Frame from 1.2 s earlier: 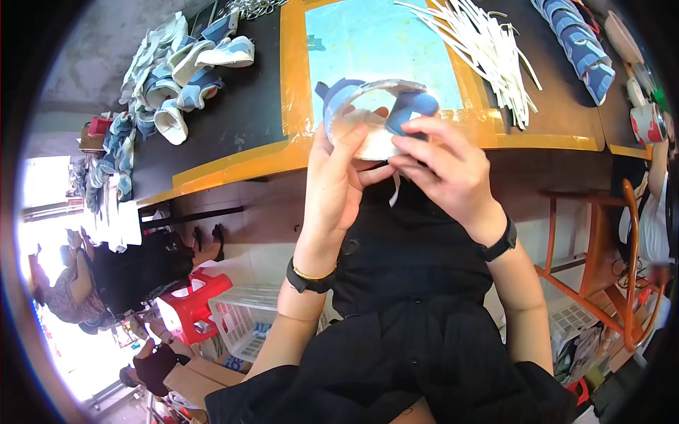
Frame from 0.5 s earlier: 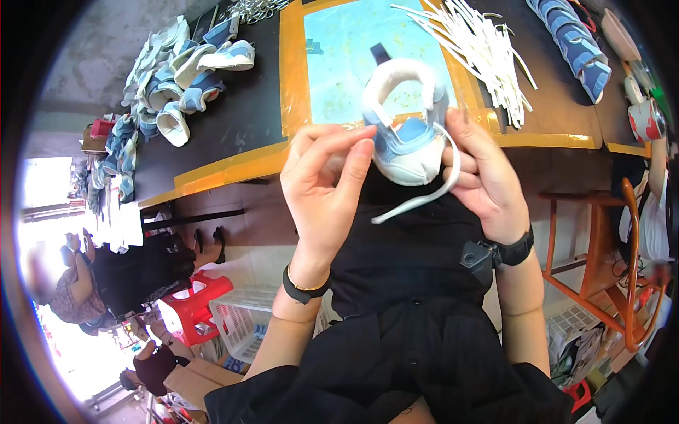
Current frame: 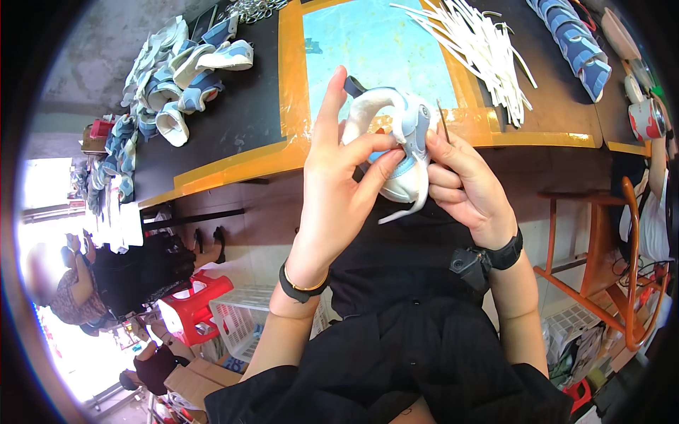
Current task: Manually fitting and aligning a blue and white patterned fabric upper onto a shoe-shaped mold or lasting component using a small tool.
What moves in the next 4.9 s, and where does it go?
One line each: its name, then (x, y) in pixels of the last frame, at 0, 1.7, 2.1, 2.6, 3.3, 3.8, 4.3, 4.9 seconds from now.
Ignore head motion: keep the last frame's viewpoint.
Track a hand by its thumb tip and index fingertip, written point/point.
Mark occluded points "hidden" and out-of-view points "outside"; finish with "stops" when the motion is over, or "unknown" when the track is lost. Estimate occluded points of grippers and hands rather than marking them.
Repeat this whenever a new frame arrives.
blue and white shoe upper: (390, 143) (399, 142) (445, 107) (410, 127) (371, 103) (371, 103) (375, 106) (379, 106)
white shoelace: (418, 201) (387, 185) (425, 145) (411, 160) (376, 155) (374, 147) (372, 153) (378, 150)
green-handled awl: (445, 127) (453, 143) (504, 98) (447, 83) (408, 86) (409, 85) (406, 86) (415, 84)
left hand: (393, 154)/(396, 142) (377, 155)/(382, 136) (390, 182)/(385, 182) (333, 127)/(339, 123) (381, 123)/(381, 118) (376, 123)/(374, 130) (368, 131)/(383, 147) (367, 149)/(388, 162)
right hand: (431, 133)/(422, 133) (406, 142)/(401, 131) (477, 78)/(458, 69) (426, 87)/(405, 96) (369, 100)/(366, 92) (369, 87)/(377, 88) (371, 93)/(366, 92) (379, 88)/(371, 89)

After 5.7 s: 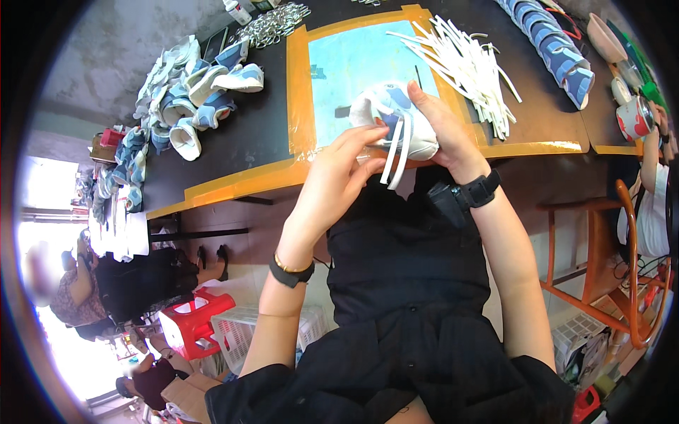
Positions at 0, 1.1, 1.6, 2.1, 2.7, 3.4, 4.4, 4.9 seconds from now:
blue and white shoe upper: (395, 121) (380, 126) (394, 135) (392, 139) (388, 141) (387, 141) (390, 147) (393, 142)
white shoelace: (397, 154) (382, 167) (390, 163) (399, 154) (395, 147) (395, 143) (411, 139) (413, 139)
green-handled awl: (419, 81) (403, 110) (412, 95) (462, 146) (445, 137) (436, 134) (434, 165) (432, 181)
left hand: (380, 162)/(385, 130) (378, 139)/(383, 146) (380, 164)/(386, 149) (383, 162)/(379, 143) (389, 160)/(385, 150) (395, 155)/(387, 150) (395, 164)/(386, 156) (397, 164)/(388, 153)
right hand: (414, 79)/(382, 96) (377, 120)/(370, 128) (394, 103)/(374, 113) (425, 145)/(427, 144) (410, 145)/(404, 147) (405, 137)/(399, 137) (439, 205)/(432, 193) (423, 175)/(422, 168)

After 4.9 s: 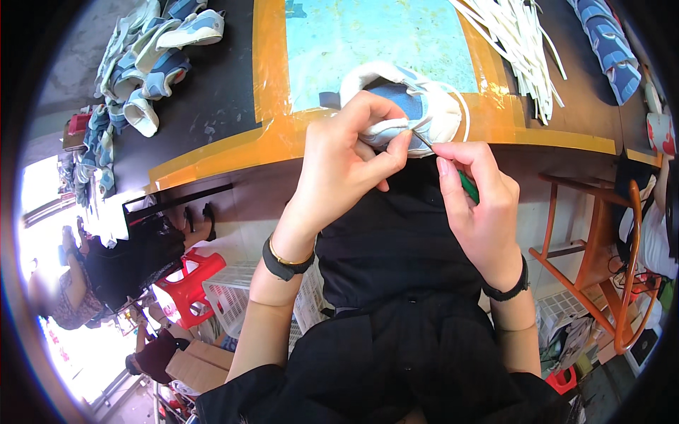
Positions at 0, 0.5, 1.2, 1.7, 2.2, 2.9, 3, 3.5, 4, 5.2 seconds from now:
blue and white shoe upper: (401, 108) (401, 106) (397, 104) (391, 100) (387, 96) (389, 93) (393, 95) (407, 119) (408, 118) (411, 127)
white shoelace: (430, 106) (420, 119) (412, 117) (404, 106) (407, 92) (395, 95) (398, 94) (418, 124) (434, 136) (433, 143)
green-handled awl: (454, 172) (454, 169) (429, 143) (412, 123) (417, 121) (424, 118) (425, 118) (459, 155) stops
left hand: (406, 139)/(393, 123) (400, 140)/(393, 120) (401, 137)/(395, 118) (396, 128)/(393, 109) (391, 128)/(388, 111) (394, 121)/(388, 103) (399, 119)/(387, 95) (417, 162)/(415, 139) (388, 155)/(403, 140) (395, 162)/(388, 148)
right hand: (441, 161)/(442, 152) (440, 160)/(441, 151) (432, 156)/(431, 151) (418, 135)/(411, 128) (407, 125)/(404, 116) (408, 118)/(409, 112) (424, 127)/(419, 115) (424, 147)/(427, 111) (432, 155)/(433, 141) (429, 155)/(429, 137)

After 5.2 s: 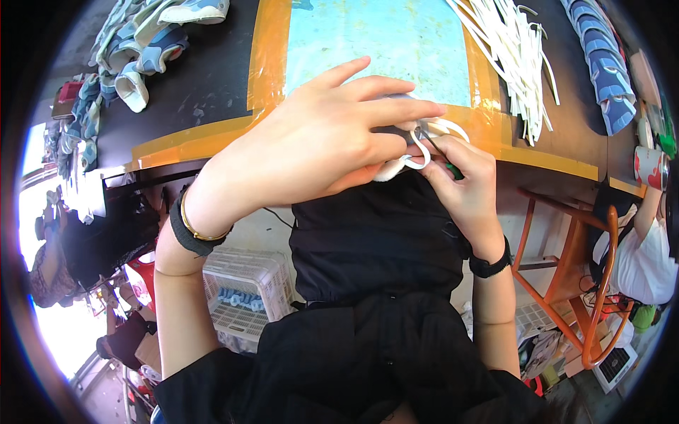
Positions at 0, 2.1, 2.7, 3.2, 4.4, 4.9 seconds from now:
blue and white shoe upper: (401, 132) (389, 131) (387, 131) (390, 144) (395, 150) (398, 146)
white shoelace: (421, 152) (419, 132) (421, 131) hidden hidden hidden
green-handled awl: (446, 161) (413, 165) (424, 153) (398, 200) (405, 208) (401, 193)
left hand: (382, 165)/(377, 151) (377, 186)/(380, 157) (381, 182)/(379, 159) (349, 179)/(367, 167) (365, 176)/(362, 181) (356, 170)/(372, 173)
right hand: (415, 162)/(417, 144) (407, 170)/(408, 157) (415, 170)/(413, 147) (399, 201)/(389, 182) (410, 198)/(403, 182) (416, 192)/(405, 177)

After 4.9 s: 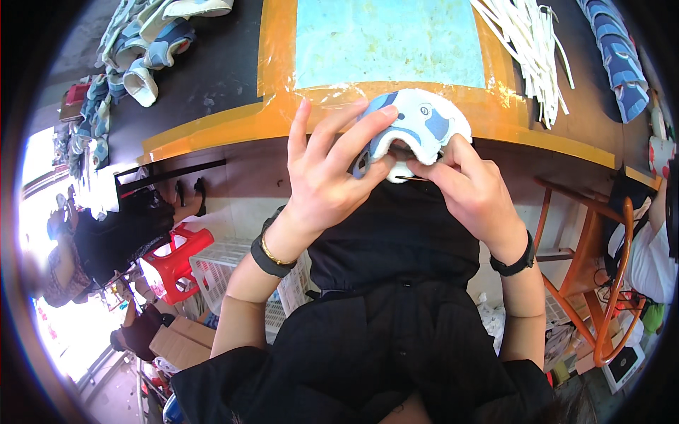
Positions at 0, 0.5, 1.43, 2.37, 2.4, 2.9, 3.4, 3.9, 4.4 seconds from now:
blue and white shoe upper: (412, 131) (407, 115) (398, 111) (400, 99) stops
white shoelace: hidden (436, 124) (431, 117) (419, 104) (419, 104) (419, 103) (423, 107) (422, 107) (415, 107)
green-handled awl: (416, 179) (471, 152) (473, 148) (478, 106) (478, 105) (477, 108) (518, 108) (437, 133) (430, 127)
left hand: (370, 157)/(386, 159) (379, 151)/(376, 143) (414, 116)/(409, 116) (409, 132)/(405, 120) (409, 132)/(406, 121) (410, 126)/(405, 117) (415, 126)/(406, 116) (413, 127)/(406, 116) (406, 129)/(394, 123)
right hand: (432, 178)/(420, 163) (447, 166)/(454, 147) (441, 153)/(438, 148) (432, 114)/(431, 104) (432, 115)/(432, 105) (428, 113)/(431, 99) (500, 115)/(504, 109) (447, 149)/(449, 139) (449, 148)/(452, 140)

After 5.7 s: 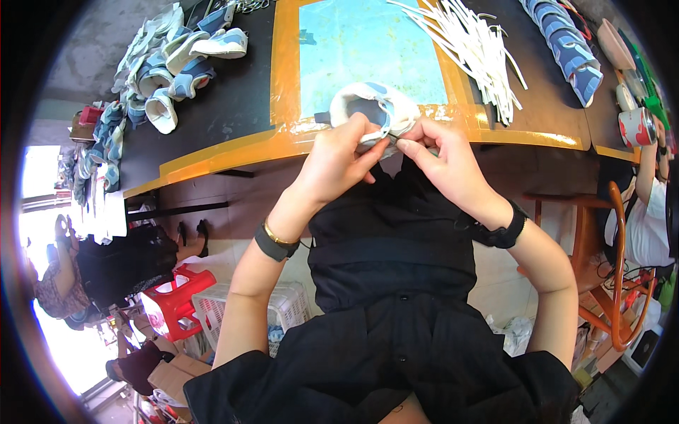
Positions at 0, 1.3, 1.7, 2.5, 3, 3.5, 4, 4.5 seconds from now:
blue and white shoe upper: (373, 116) (382, 119) (380, 119) (405, 110) (412, 139) (403, 148) (405, 130) (405, 117)
white shoelace: (384, 125) (411, 141) (405, 138) (402, 116) (422, 146) (410, 171) (407, 153) (399, 136)
green-handled awl: (419, 147) hidden (430, 165) (489, 149) hidden hidden hidden (457, 134)
left hand: (383, 146)/(376, 136) (376, 161)/(389, 148) (374, 161)/(390, 146) (407, 137)/(394, 124) (370, 149)/(372, 136) (387, 181)/(389, 179) (335, 152)/(338, 156) (374, 156)/(368, 145)
right hand: (403, 146)/(407, 148) (409, 157)/(412, 160) (402, 159)/(405, 152) (464, 153)/(468, 126) (446, 148)/(439, 153) (430, 157)/(418, 160) (444, 137)/(443, 149) (428, 133)/(426, 128)

